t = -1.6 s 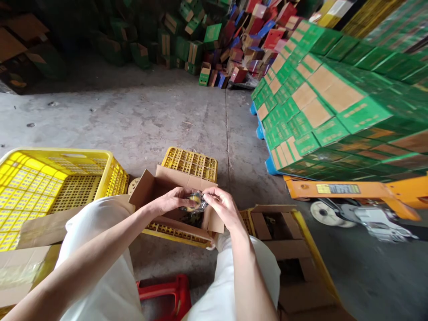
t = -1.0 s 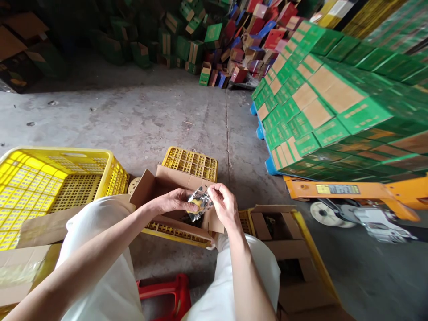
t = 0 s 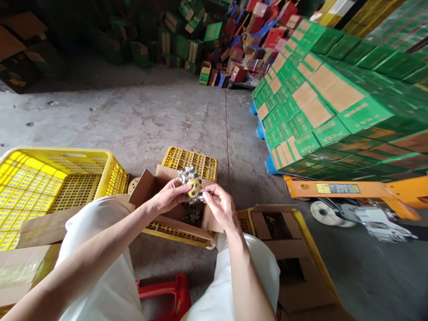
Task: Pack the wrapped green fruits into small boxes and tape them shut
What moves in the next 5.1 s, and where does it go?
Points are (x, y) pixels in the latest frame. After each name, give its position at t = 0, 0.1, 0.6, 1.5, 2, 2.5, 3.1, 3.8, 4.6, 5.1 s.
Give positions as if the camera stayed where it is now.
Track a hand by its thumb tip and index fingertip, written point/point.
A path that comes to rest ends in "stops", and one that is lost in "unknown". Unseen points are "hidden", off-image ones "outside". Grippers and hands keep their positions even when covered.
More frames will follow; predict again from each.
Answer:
yellowish fruit in dotted plastic wrapper: (193, 186) (193, 186) (191, 188) (199, 188) (200, 192) (201, 191) (196, 188) (201, 192) (198, 193) (196, 192)
left hand: (193, 185)/(195, 181) (194, 185)/(196, 181) (190, 180)/(192, 179) (196, 190)/(198, 186) (194, 185)/(198, 187) (198, 198)/(196, 168) (192, 182)/(192, 183) (196, 190)/(198, 188) (194, 185)/(193, 189) (192, 182)/(191, 188)
right hand: (202, 192)/(203, 194) (203, 191)/(204, 194) (194, 202)/(196, 180) (215, 182)/(212, 185) (210, 184)/(207, 183) unknown

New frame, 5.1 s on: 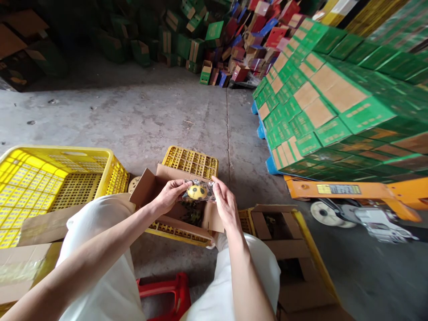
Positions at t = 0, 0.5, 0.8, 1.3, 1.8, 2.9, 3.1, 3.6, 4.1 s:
left hand: (193, 182)/(191, 188) (194, 186)/(195, 181) (194, 180)/(201, 190) (200, 195)/(203, 184) (198, 192)/(197, 189) (197, 189)/(203, 184) (200, 196)/(204, 188) (196, 187)/(199, 196) (196, 185)/(199, 195)
right hand: (214, 182)/(209, 176) (203, 191)/(199, 181) (213, 184)/(207, 185) (210, 183)/(205, 185) (208, 185)/(205, 185) (206, 187)/(206, 185) (206, 185)/(206, 186) (212, 182)/(207, 187) (210, 184)/(208, 188)

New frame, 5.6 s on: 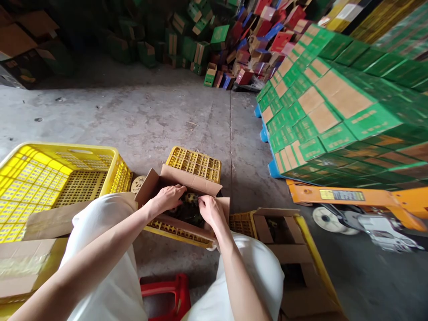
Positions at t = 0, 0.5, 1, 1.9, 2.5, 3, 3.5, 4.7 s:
yellowish fruit in dotted plastic wrapper: (191, 198) (198, 198) (201, 195) (201, 194) (197, 189) (202, 188) (203, 187) (197, 190)
left hand: (179, 203)/(185, 194) (201, 202)/(203, 197) (205, 202)/(207, 198) (200, 190)/(203, 194) (197, 182)/(198, 182) (197, 180)/(202, 183) (200, 192)/(201, 183) (198, 184)/(195, 186)
right hand: (201, 199)/(196, 203) (210, 186)/(206, 181) (210, 188)/(212, 188) (212, 188)/(209, 187) (196, 199)/(199, 182) (213, 186)/(207, 183) (214, 184)/(209, 186) unknown

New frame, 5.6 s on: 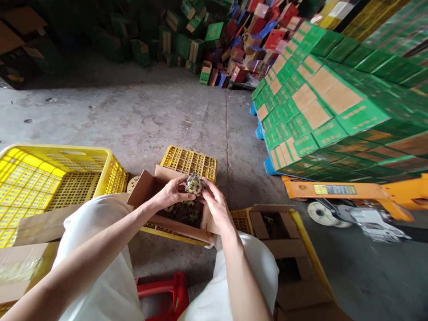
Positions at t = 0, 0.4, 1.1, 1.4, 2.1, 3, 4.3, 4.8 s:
green fruit in dotted plastic wrapper: hidden hidden (185, 200) (181, 201) (191, 195) (196, 187) (196, 188) (199, 185)
left hand: (197, 198)/(199, 182) (195, 195)/(193, 186) (163, 202)/(169, 201) (168, 198)/(174, 198) (195, 206)/(195, 194) (193, 179)/(195, 178) (192, 181)/(194, 181) (194, 186)/(194, 173)
right hand: (202, 189)/(201, 176) (199, 189)/(197, 181) (190, 208)/(187, 208) (191, 204)/(187, 208) (202, 189)/(198, 187) (206, 187)/(206, 189) (207, 187)/(201, 184) (203, 189)/(207, 174)

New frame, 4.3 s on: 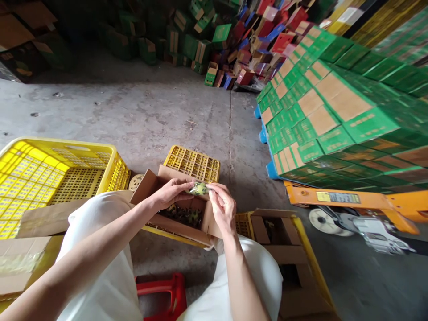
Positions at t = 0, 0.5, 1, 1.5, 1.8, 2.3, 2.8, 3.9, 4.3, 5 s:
right hand: (211, 189)/(205, 185) (207, 191)/(211, 176) (208, 191)/(207, 177) (211, 188)/(207, 180) (215, 184)/(210, 178) (213, 187)/(212, 181) (212, 187)/(215, 176) (214, 185)/(208, 182) (207, 195)/(210, 181) (218, 185)/(214, 181)

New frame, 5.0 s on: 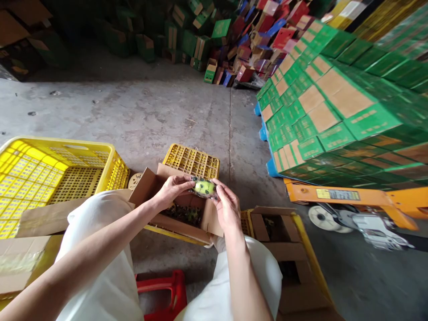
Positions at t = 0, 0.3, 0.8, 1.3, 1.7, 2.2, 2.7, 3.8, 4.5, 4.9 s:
left hand: (197, 182)/(195, 180) (194, 177)/(192, 182) (199, 185)/(202, 180) (197, 182)/(203, 178) (196, 179)/(202, 180) (200, 192)/(200, 177) (199, 191)/(198, 179) stops
right hand: (218, 183)/(213, 180) (221, 183)/(216, 179) (221, 184)/(216, 181) (217, 183)/(211, 181) (220, 183)/(214, 181) (213, 188)/(212, 178) (216, 187)/(218, 173) (213, 188)/(215, 175) (214, 190)/(214, 176) (210, 188)/(208, 182)

